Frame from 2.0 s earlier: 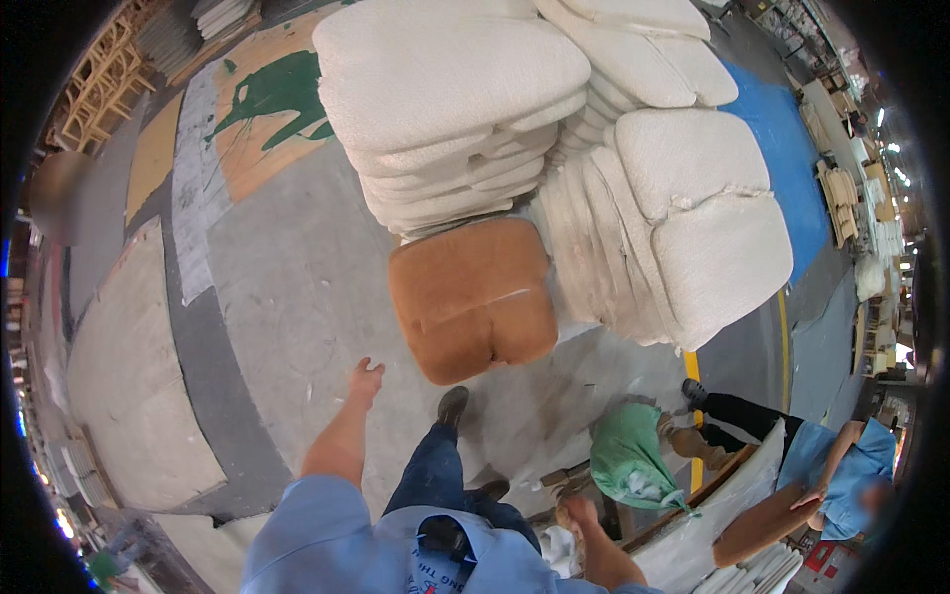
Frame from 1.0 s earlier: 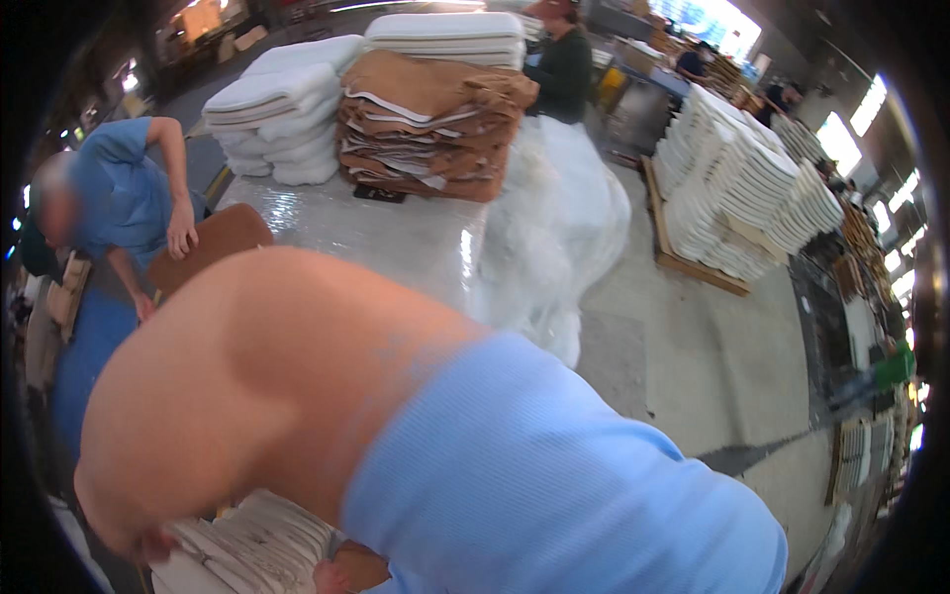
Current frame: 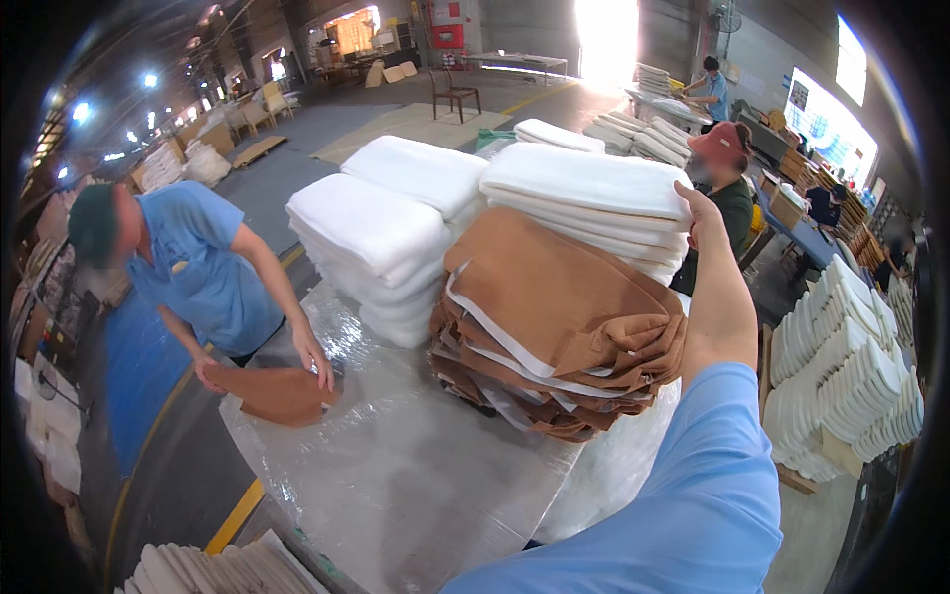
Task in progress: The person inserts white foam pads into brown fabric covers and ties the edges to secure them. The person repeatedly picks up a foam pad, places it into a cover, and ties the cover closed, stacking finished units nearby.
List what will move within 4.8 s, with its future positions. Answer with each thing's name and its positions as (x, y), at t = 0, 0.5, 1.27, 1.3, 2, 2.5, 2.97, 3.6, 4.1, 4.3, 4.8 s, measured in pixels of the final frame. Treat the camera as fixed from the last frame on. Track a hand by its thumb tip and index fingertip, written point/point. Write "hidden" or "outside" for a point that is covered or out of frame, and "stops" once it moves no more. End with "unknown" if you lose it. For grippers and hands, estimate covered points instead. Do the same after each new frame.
white foam pad: (586, 180) (598, 209) (435, 567) (431, 569) (431, 562) (422, 573) outside outside outside outside outside
brown fabric cover: (552, 282) (552, 282) (552, 282) (552, 282) (543, 286) (469, 403) (330, 469) (417, 507) stops
left hand: (372, 567)/(374, 567) (374, 591)/(379, 586) (350, 592)/(346, 580) (349, 592)/(344, 579) (341, 586)/(331, 584) (355, 582)/(349, 564) outside outside outside outside outside
right hand: (670, 179)/(671, 192) (718, 237)/(714, 217) (517, 515)/(520, 502) (511, 496)/(514, 485) (514, 234)/(515, 225) (465, 234)/(465, 234) (419, 323)/(411, 313) (587, 527)/(552, 544) (551, 556)/(537, 567) (521, 550)/(519, 553) (389, 482)/(384, 467)

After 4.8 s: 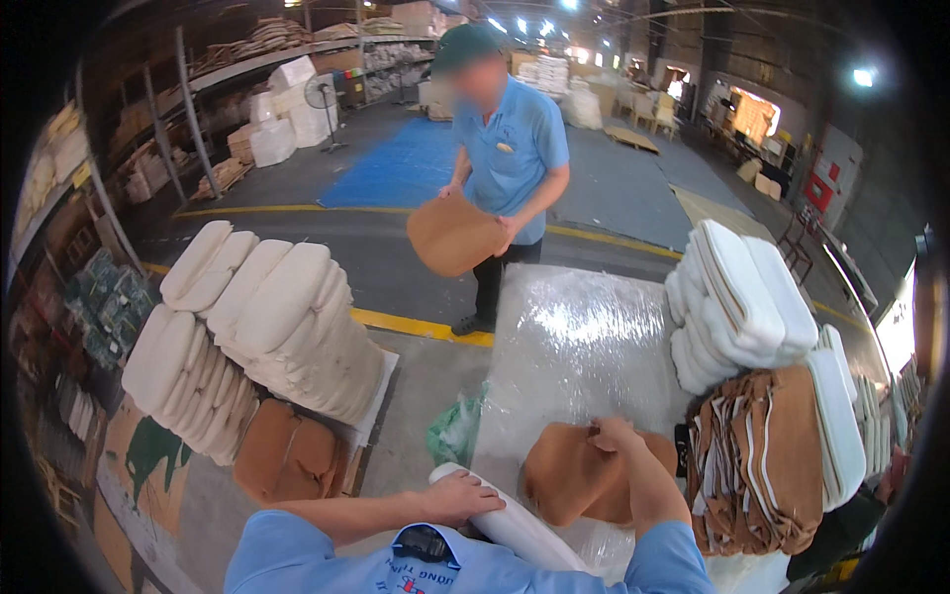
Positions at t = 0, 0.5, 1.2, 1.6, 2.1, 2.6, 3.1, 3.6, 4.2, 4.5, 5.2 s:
white foam pad: (512, 524) (534, 538) (534, 538) (534, 538) (534, 538) (534, 538) (534, 538) (534, 538) (452, 466) hidden hidden
brown fabric cover: (586, 472) (631, 398) (626, 450) (620, 465) (617, 484) (637, 485) (583, 539) (563, 520) (516, 500) (510, 505) (520, 492)
left hand: (464, 521)/(501, 504) (568, 447)/(561, 406) (574, 416)/(555, 413) (564, 462)/(576, 451) (594, 471)/(619, 469) (600, 426)/(627, 440) (550, 476)/(552, 495) (501, 463)/(503, 479) (442, 472)/(461, 479) (439, 473)/(451, 483) (462, 491)/(481, 460)
right hand: (589, 439)/(594, 428) (678, 442)/(685, 433) (662, 496)/(670, 478) (662, 494)/(671, 486) (659, 503)/(670, 482) (683, 525)/(691, 512) (574, 437)/(571, 432) (518, 473)/(518, 483) (465, 465)/(467, 468) (463, 460)/(455, 460) (589, 568)/(594, 526)

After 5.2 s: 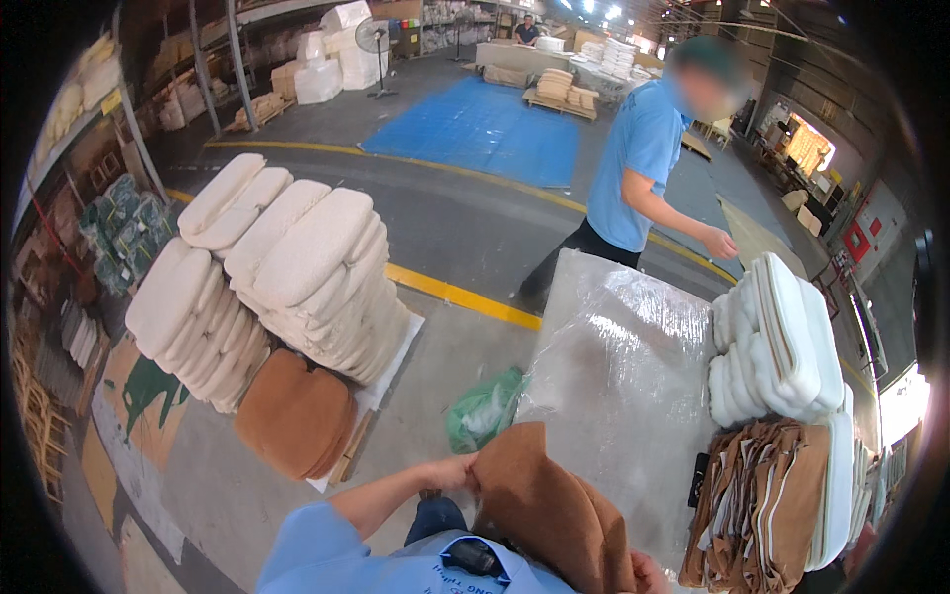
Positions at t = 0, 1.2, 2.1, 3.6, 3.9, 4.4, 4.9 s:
brown fabric cover: (552, 508) (561, 566) (555, 586) (544, 566) (552, 567) (552, 560) (562, 566)
left hand: (483, 490)/(508, 459) (504, 406)/(512, 412) outside outside outside outside outside
right hand: outside/(620, 554) outside outside outside outside outside outside

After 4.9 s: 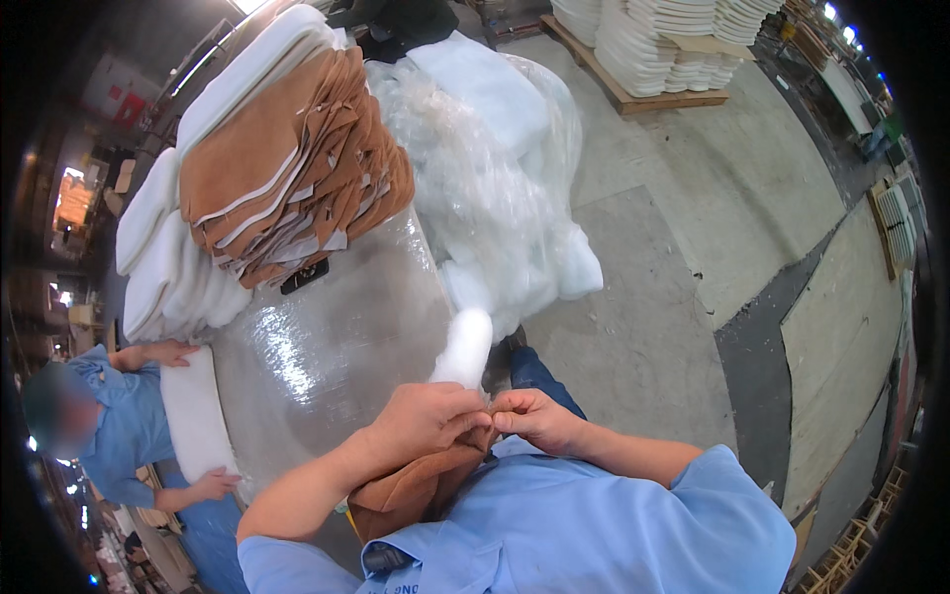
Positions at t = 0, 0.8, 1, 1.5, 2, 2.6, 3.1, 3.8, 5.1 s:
white foam pad: (463, 353) (465, 338) (471, 330) (484, 338) (484, 337) (484, 371) (495, 369) (498, 421) (482, 393)
brown fabric cover: (420, 483) (416, 435) (419, 413) (425, 390) (420, 380) (444, 429) (459, 439) (489, 449) (464, 440)
left hand: (485, 421)/(474, 417) (471, 372)/(460, 360) (473, 344)/(465, 343) (471, 325)/(469, 339) (467, 312)/(463, 330) (466, 353)/(466, 373) (485, 360)/(471, 384) (495, 357)/(491, 370) (463, 378)/(464, 380)
right hand: (494, 420)/(486, 423) (481, 366)/(483, 362) (481, 338)/(477, 335) (482, 317)/(482, 331) (477, 316)/(479, 335) (481, 362)/(482, 379) (499, 343)/(482, 365) (503, 345)/(493, 368) (494, 381)/(493, 381)

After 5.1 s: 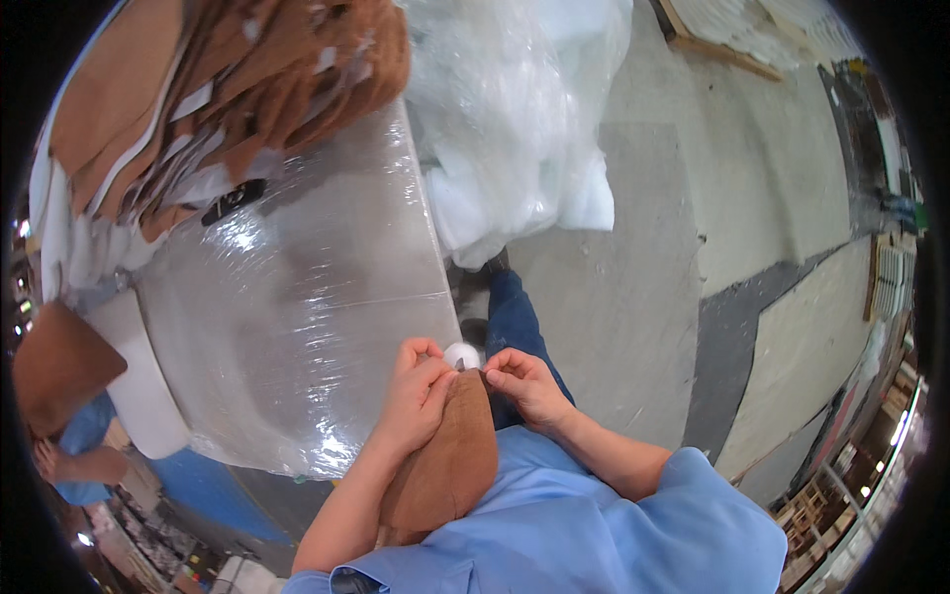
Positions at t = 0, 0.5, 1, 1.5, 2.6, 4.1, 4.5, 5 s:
white foam pad: (462, 358) (428, 393) (425, 416) (403, 438) (314, 470) (440, 254) (457, 261) (459, 268)
brown fabric cover: (448, 457) (446, 456) (459, 472) (455, 475) (393, 453) (462, 377) (478, 381) (479, 377)
left hand: (453, 377)/(452, 378) (401, 460)/(400, 461) (415, 458)/(401, 454) (406, 472)/(393, 470) (371, 475)/(358, 456) (400, 304)/(411, 314) (406, 298)/(419, 311) (401, 279)/(407, 296)
right hand: (489, 373)/(486, 370) (478, 336)/(468, 335) (480, 381)/(481, 380) (424, 435)/(433, 413) (319, 442)/(326, 430) (485, 272)/(461, 278) (498, 268)/(442, 302) (492, 307)/(454, 325)

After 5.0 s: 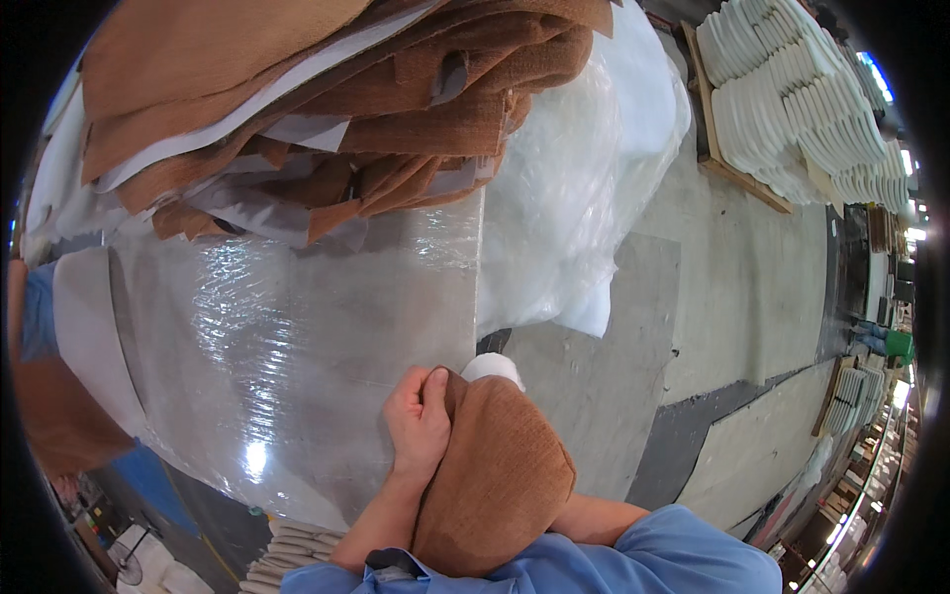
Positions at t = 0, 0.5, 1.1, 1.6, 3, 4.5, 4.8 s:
white foam pad: (491, 370) (485, 374) (451, 416) (398, 485) (402, 502) (478, 434) (490, 428)
brown fabric cover: (490, 472) (471, 484) (472, 517) (485, 537) (495, 553) (480, 525) (480, 520)
left hand: (440, 370)/(438, 385) (468, 410)/(474, 411) (445, 438)/(445, 432) (489, 494)/(487, 489) (505, 509)/(495, 510) (485, 460)/(476, 454) (483, 436)/(477, 434)
right hand: (510, 410)/(468, 416) (476, 438)/(454, 437) (486, 413)/(475, 402) (501, 450)/(472, 456) (509, 461)/(496, 474) (504, 436)/(506, 429) (509, 437)/(510, 439)

